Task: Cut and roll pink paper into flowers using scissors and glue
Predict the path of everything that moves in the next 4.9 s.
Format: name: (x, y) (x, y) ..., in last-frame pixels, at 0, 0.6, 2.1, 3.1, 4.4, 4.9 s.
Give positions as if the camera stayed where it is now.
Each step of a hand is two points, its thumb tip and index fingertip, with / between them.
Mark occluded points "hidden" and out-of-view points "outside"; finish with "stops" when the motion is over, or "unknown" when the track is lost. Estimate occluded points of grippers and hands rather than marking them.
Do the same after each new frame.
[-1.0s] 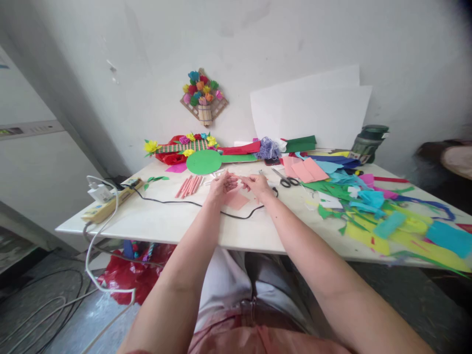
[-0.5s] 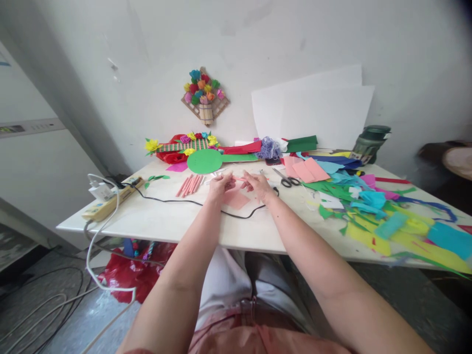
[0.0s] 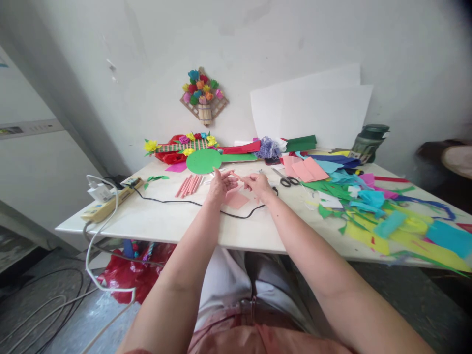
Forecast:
left hand: (217, 165)/(233, 173) (231, 173)/(231, 179) (233, 175)/(231, 178) (225, 169)/(226, 173) (233, 174)/(233, 174) (232, 173)/(233, 173)
right hand: (239, 177)/(244, 186) (244, 170)/(245, 184) (247, 178)/(241, 177) (238, 181)/(241, 186) (245, 174)/(246, 177) (255, 169)/(253, 168)

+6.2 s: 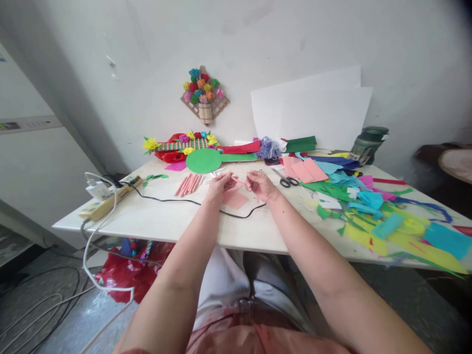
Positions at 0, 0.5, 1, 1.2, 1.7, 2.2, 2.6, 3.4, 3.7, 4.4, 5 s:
right hand: (247, 174)/(249, 179) (238, 180)/(240, 182) (239, 180)/(243, 184) (240, 177)/(242, 182) (244, 178)/(240, 177) (237, 187)/(234, 181) (239, 183)/(241, 185) (241, 183)/(237, 185) (241, 182)/(238, 185) (241, 183)/(237, 185) (243, 181)/(241, 182)

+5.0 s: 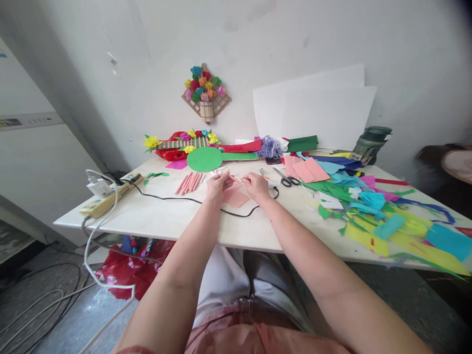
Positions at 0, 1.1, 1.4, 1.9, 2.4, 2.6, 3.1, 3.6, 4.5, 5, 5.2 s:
rolled pink paper tube: (236, 179) (239, 178) (239, 179) (238, 182) (242, 182) (242, 181) (239, 178) (243, 176) (279, 168) (287, 163) (298, 161)
left hand: (230, 171)/(229, 175) (231, 172)/(232, 170) (231, 171)/(235, 171) (227, 169)/(227, 175) (240, 178)/(239, 182) (240, 179)/(237, 182) (225, 168)/(227, 174) (236, 173)/(232, 180) (236, 173)/(235, 179) (231, 173)/(230, 174) (229, 172)/(227, 176)
right hand: (244, 180)/(242, 181) (246, 172)/(247, 175) (243, 177)/(247, 176) (243, 181)/(245, 177) (244, 181)/(246, 176) (244, 182)/(245, 176) (246, 179)/(249, 173) (249, 175)/(251, 170) (278, 170)/(282, 166) (289, 166)/(292, 162) (300, 162)/(302, 161)

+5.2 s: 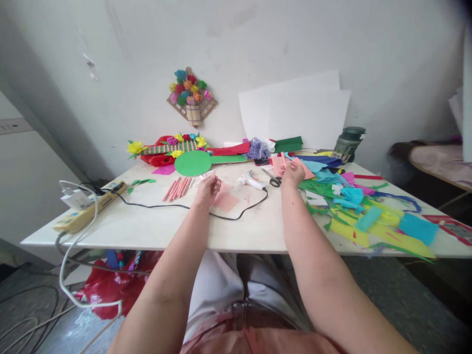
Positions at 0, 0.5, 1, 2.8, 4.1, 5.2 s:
rolled pink paper tube: (284, 161) (259, 164) (237, 174) (223, 174) (219, 175) (218, 183)
left hand: (218, 175)/(216, 179) (215, 173)/(215, 175) (203, 168)/(202, 178) (222, 177)/(224, 182) (209, 168)/(209, 167) (208, 161)/(210, 162)
right hand: (286, 162)/(288, 161) (264, 167)/(266, 161) (243, 177)/(242, 167) (223, 165)/(225, 167) (234, 163)/(233, 169) (226, 186)/(224, 191)

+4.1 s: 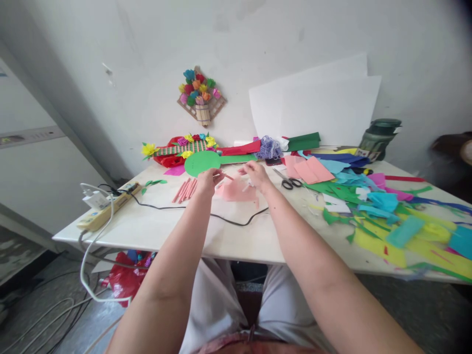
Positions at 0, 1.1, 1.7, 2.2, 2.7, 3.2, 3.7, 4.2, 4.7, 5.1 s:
rolled pink paper tube: (227, 176) (226, 184) (233, 177) stops
left hand: (217, 169)/(217, 168) (216, 162)/(218, 163) (228, 165)/(225, 169) (235, 168)/(233, 173) (238, 172)/(239, 178) (237, 172)/(237, 182) (232, 171)/(232, 179) (238, 175)/(237, 181) (236, 177)/(236, 180) (233, 177)/(233, 180)
right hand: (243, 164)/(242, 170) (235, 187)/(233, 193) (248, 166)/(247, 175) (241, 167)/(245, 176) (244, 164)/(239, 174) (239, 170)/(234, 179) stops

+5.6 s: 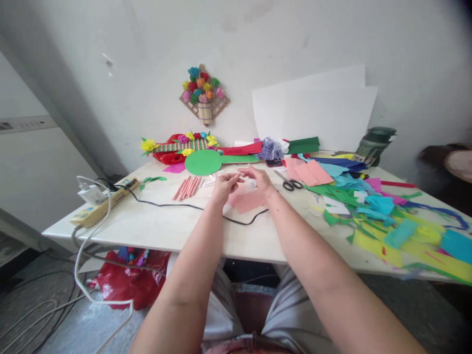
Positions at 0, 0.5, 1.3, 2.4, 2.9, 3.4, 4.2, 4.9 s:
right hand: (250, 162)/(238, 170) (247, 163)/(235, 172) (247, 165)/(235, 172) (245, 166)/(232, 176) (244, 168)/(236, 171) (241, 172)/(236, 169) (243, 168)/(242, 172) (240, 172)/(239, 176)

